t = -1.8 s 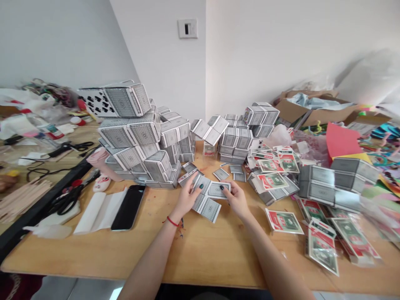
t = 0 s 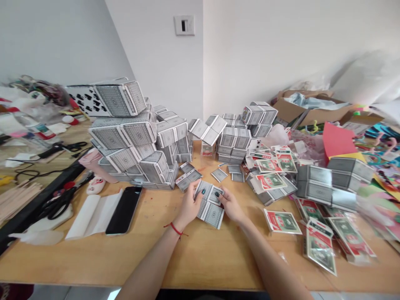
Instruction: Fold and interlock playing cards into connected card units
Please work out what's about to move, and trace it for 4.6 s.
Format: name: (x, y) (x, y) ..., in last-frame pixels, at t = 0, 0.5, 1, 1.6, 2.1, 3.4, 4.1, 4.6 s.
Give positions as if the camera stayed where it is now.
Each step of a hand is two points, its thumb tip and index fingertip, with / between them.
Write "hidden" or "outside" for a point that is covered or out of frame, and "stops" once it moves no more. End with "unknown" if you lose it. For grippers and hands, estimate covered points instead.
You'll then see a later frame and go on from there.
interlocked folded card unit: (210, 204) (211, 204) (211, 207) (209, 200) (196, 193) (203, 187) (204, 187) (205, 191)
left hand: (202, 193)/(201, 181) (197, 190)/(200, 184) (200, 194)/(203, 189) (201, 191)/(202, 185) (189, 191)/(192, 190) (199, 189)/(197, 180) (204, 195)/(198, 184) (206, 197)/(201, 186)
right hand: (216, 194)/(218, 198) (218, 193)/(216, 194) (215, 196)/(215, 199) (218, 192)/(215, 192) (223, 187)/(214, 189) (213, 194)/(211, 192) stops

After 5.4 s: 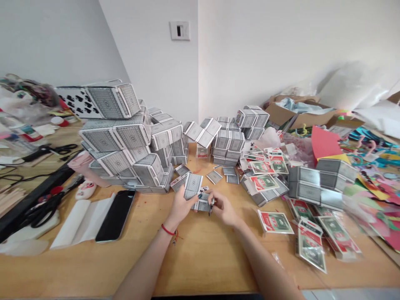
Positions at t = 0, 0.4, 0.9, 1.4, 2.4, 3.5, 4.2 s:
interlocked folded card unit: (198, 193) (199, 195) (199, 193) (203, 194) (190, 187) (191, 182) (188, 183)
left hand: (200, 196)/(195, 187) (200, 198)/(196, 191) (197, 193)/(195, 186) (200, 196)/(200, 188) (188, 189)/(184, 182) (187, 190)/(183, 183) (185, 189)/(180, 185)
right hand: (212, 207)/(209, 205) (207, 197)/(205, 201) (209, 196)/(208, 194) (214, 189)/(211, 194) (205, 201)/(204, 187) (216, 192)/(218, 196) (217, 195)/(219, 198)

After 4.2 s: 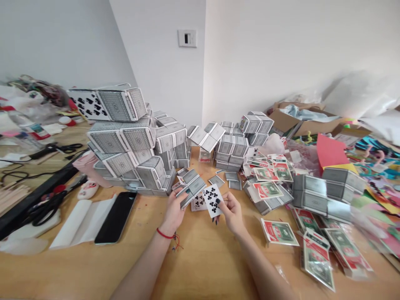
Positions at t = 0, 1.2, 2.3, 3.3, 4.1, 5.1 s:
interlocked folded card unit: (191, 187) (190, 185) (191, 185) (198, 209) (199, 210) (201, 211)
left hand: (187, 193)/(182, 188) (191, 194)/(185, 180) (191, 194)/(184, 181) (195, 203)/(195, 195) (196, 203)/(195, 196) (201, 206)/(193, 196)
right hand: (220, 201)/(222, 204) (212, 203)/(212, 210) (212, 202)/(209, 201) (220, 199)/(223, 204) (217, 200)/(220, 204) unknown

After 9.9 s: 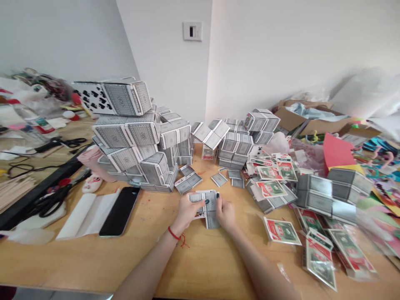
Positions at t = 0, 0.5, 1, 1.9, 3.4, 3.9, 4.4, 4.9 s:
interlocked folded card unit: (207, 208) (208, 209) (199, 187) (194, 185) (192, 184) (194, 186) (195, 192) (189, 204)
black clubs playing card: hidden hidden (205, 201) (217, 192) (218, 190) (219, 192) (222, 193) (218, 198)
left hand: (206, 202)/(202, 196) (205, 201)/(204, 197) (191, 191)/(186, 182) (189, 188)/(185, 177) (187, 188)/(183, 177) (188, 189)/(185, 177) (191, 199)/(194, 191) (194, 198)/(193, 190)
right hand: (217, 196)/(218, 211) (219, 194)/(217, 202) (217, 194)/(215, 191) (223, 192)/(225, 198) (225, 191)/(225, 197) (224, 192)/(222, 193) (227, 191)/(224, 192) (221, 195)/(218, 194)

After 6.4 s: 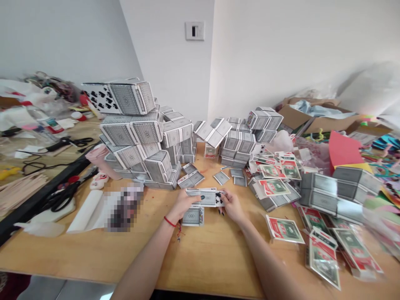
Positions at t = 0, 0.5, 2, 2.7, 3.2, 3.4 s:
left hand: (202, 199)/(201, 195) (201, 198)/(203, 193) (206, 199)/(201, 196) (205, 197)/(195, 188) stops

